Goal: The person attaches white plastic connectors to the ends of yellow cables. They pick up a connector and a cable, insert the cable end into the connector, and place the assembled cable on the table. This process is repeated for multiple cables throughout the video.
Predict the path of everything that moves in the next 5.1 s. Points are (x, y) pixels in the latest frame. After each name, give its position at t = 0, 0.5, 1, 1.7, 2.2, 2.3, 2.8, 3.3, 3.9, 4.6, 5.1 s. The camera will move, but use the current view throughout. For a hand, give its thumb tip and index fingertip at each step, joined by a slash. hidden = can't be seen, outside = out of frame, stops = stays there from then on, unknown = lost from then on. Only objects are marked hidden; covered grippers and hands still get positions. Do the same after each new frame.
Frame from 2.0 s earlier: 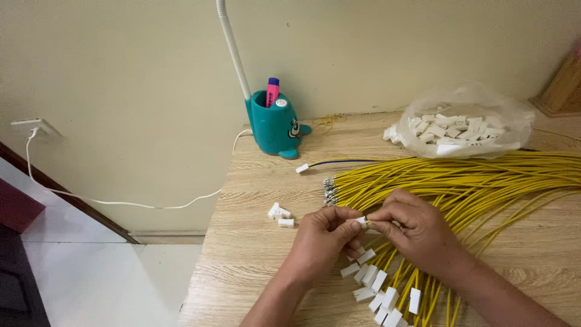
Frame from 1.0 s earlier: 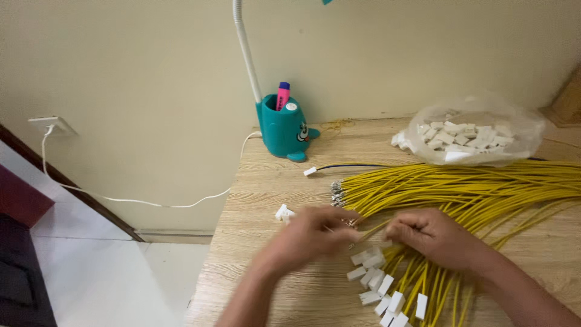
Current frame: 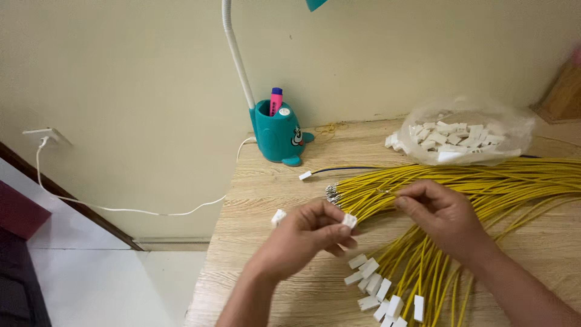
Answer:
white plastic connector: (350, 221) (347, 221) (348, 222) (361, 225) (357, 222) (357, 222) (364, 242) hidden hidden hidden hidden
white plastic connector: hidden hidden hidden (282, 221) (282, 221) (282, 221) (282, 221) (284, 218) (314, 215) (359, 212) (356, 213)
yellow cable: (396, 193) (378, 219) (376, 222) (377, 225) (374, 224) (374, 224) (374, 242) hidden hidden hidden hidden
yellow cable: hidden hidden hidden hidden hidden hidden hidden (365, 218) (386, 194) (394, 197) (391, 201)
left hand: (348, 230)/(346, 227) (345, 223)/(353, 217) (346, 225)/(354, 217) (360, 227)/(365, 223) (354, 224)/(360, 217) (356, 224)/(361, 218) (360, 245)/(365, 242) (287, 225)/(294, 207) (308, 200)/(309, 193) (354, 216)/(355, 209) (348, 210)/(349, 208)
right hand: (400, 204)/(396, 198) (383, 222)/(381, 219) (379, 224)/(380, 223) (382, 224)/(382, 223) (381, 226)/(379, 226) (379, 226)/(380, 228) (374, 242)/(372, 246) (372, 223)/(364, 209) (395, 206)/(387, 196) (402, 202)/(394, 199) (396, 207)/(392, 206)

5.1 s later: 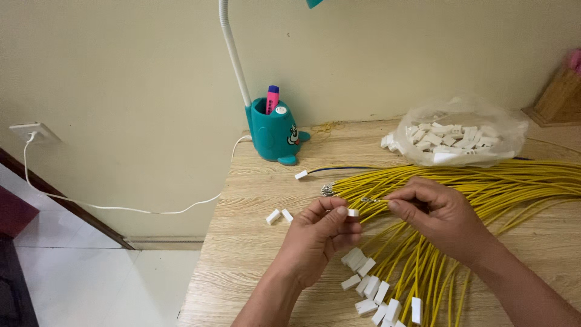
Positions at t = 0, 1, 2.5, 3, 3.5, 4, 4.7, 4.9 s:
yellow cable: (386, 201) (375, 213) (370, 217) stops
left hand: (344, 209)/(344, 207) (346, 215)/(352, 211) (350, 215)/(357, 213) (349, 216)/(356, 215) (354, 222)/(354, 215) stops
right hand: (391, 207)/(387, 205) (384, 216)/(378, 211) (374, 220)/(375, 220) (372, 225)/(370, 222) stops

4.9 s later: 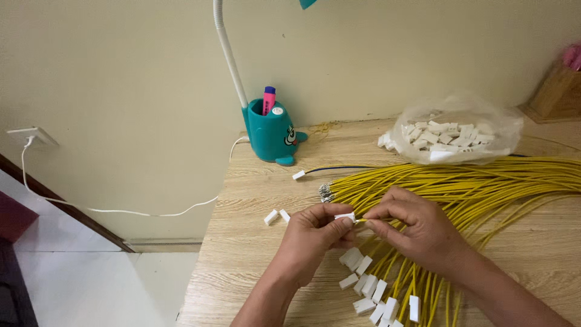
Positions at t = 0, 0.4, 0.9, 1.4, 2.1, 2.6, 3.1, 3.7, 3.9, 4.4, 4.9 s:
white plastic connector: (345, 217) (344, 219) (342, 218) (339, 217) (339, 216) (341, 218) (351, 221) (377, 250) (372, 247) (375, 259) (378, 261)
yellow cable: (363, 220) (363, 221) (364, 220) (365, 217) (365, 218) (365, 219) (369, 223) (399, 257) (391, 250) (395, 261) (396, 260)
left hand: (350, 220)/(352, 211) (350, 222)/(351, 214) (345, 222)/(348, 212) (341, 221)/(345, 211) (340, 218)/(346, 209) (343, 220)/(349, 211) (355, 224)/(358, 216) (382, 253)/(384, 246) (377, 249)/(377, 242) (384, 265)/(384, 254) (387, 266)/(385, 255)
right hand: (369, 223)/(365, 221) (367, 224)/(366, 223) (371, 222)/(369, 220) (372, 219)/(368, 214) (373, 221)/(369, 215) (373, 223)/(368, 217) (374, 225)/(372, 222) (405, 260)/(406, 260) (395, 254)/(397, 251) (401, 264)/(403, 260) (399, 263)/(403, 262)

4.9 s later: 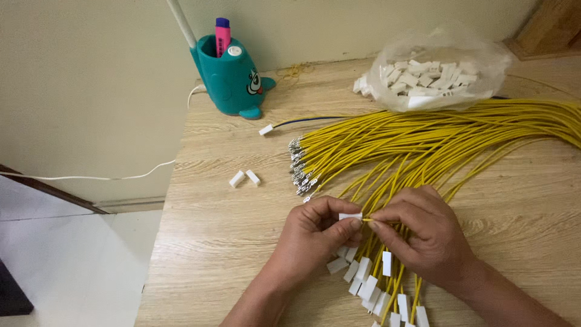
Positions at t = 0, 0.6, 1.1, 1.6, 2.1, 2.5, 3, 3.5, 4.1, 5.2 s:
white plastic connector: (252, 177) (252, 177) hidden hidden hidden (360, 205) (342, 186) (343, 195) (350, 202) (359, 211)
yellow cable: hidden hidden hidden (327, 180) (386, 180) (407, 192) (410, 195) (407, 197) (404, 202) (393, 208)
left hand: (359, 223)/(358, 212) (362, 224)/(360, 216) (246, 173)/(256, 157) (262, 172)/(270, 168) (256, 170)/(255, 170) (369, 216)/(364, 204) (335, 190)/(344, 181) (334, 191)/(340, 168) (353, 212)/(360, 186) (347, 197)/(363, 203)
right hand: (371, 223)/(375, 221) (370, 227)/(371, 225) (366, 191)/(365, 185) (328, 176)/(333, 172) (398, 189)/(390, 181) (418, 198)/(413, 194) (421, 200)/(417, 193) (418, 201)/(412, 196) (415, 205)/(412, 200) (400, 209)/(400, 205)

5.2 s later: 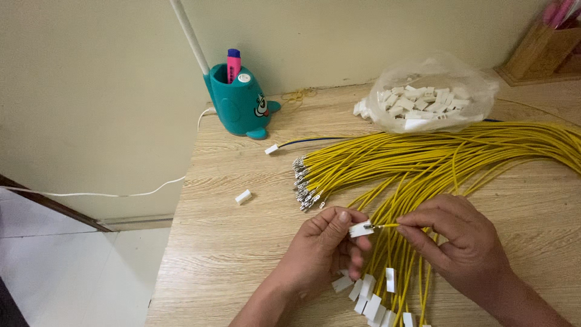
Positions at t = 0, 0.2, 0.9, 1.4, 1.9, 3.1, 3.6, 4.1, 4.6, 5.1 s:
white plastic connector: (360, 229) (364, 225) (361, 223) (369, 231) (376, 236) hidden hidden hidden hidden hidden
white plastic connector: (243, 196) (243, 196) (243, 196) (243, 196) (243, 196) (248, 191) (346, 205) (352, 216) (358, 223) (358, 226)
yellow cable: (393, 225) (393, 224) (398, 224) (387, 234) (385, 238) hidden hidden hidden hidden hidden
yellow cable: hidden hidden hidden hidden hidden (339, 177) (394, 186) (399, 216) (394, 222) (391, 227)
left hand: (349, 215)/(365, 221) (361, 228)/(365, 220) (358, 224)/(362, 222) (366, 232)/(368, 230) (371, 236)/(373, 236) (246, 195)/(247, 188) (347, 213)/(350, 194) (349, 223)/(353, 210) (353, 227)/(359, 217) (353, 228)/(361, 219)
right hand: (401, 227)/(400, 223) (402, 227)/(402, 223) (404, 226)/(406, 222) (396, 237)/(396, 234) (392, 241)/(389, 236) (339, 175)/(348, 172) (408, 192)/(398, 185) (407, 220)/(405, 215) (404, 223)/(398, 215) (403, 229)/(395, 221)

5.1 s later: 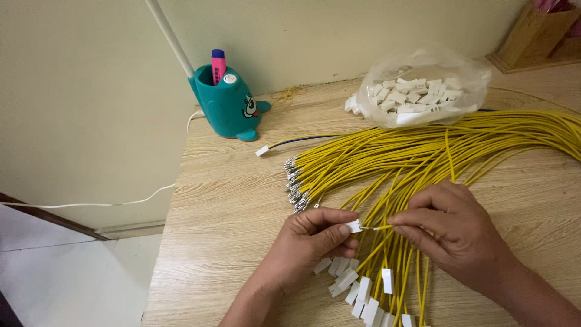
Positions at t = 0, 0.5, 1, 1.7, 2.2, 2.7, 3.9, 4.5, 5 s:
white plastic connector: (353, 227) (361, 232) (363, 231) (367, 234) (368, 237) (359, 258) hidden hidden hidden
yellow cable: (387, 227) (384, 229) (379, 231) (380, 233) (377, 238) (378, 245) hidden hidden hidden
bunch of yellow cables with white connectors: (392, 206) (392, 206) (392, 206) (392, 206) (392, 206) (392, 206) (442, 213) (437, 208) (437, 208)
left hand: (348, 229)/(356, 219) (357, 236)/(363, 225) (360, 234)/(364, 224) (363, 238)/(367, 229) (365, 239)/(367, 232) (345, 237)/(354, 234) (305, 169)/(311, 151) (362, 146)/(380, 118) (388, 108)/(385, 100)
right hand: (399, 228)/(391, 220) (395, 230)/(388, 224) (385, 232)/(384, 227) (387, 233)/(384, 231) (381, 237)/(379, 234) (378, 211)/(370, 202) (400, 243)/(407, 238) (378, 93)/(397, 74) (394, 108)/(379, 94)

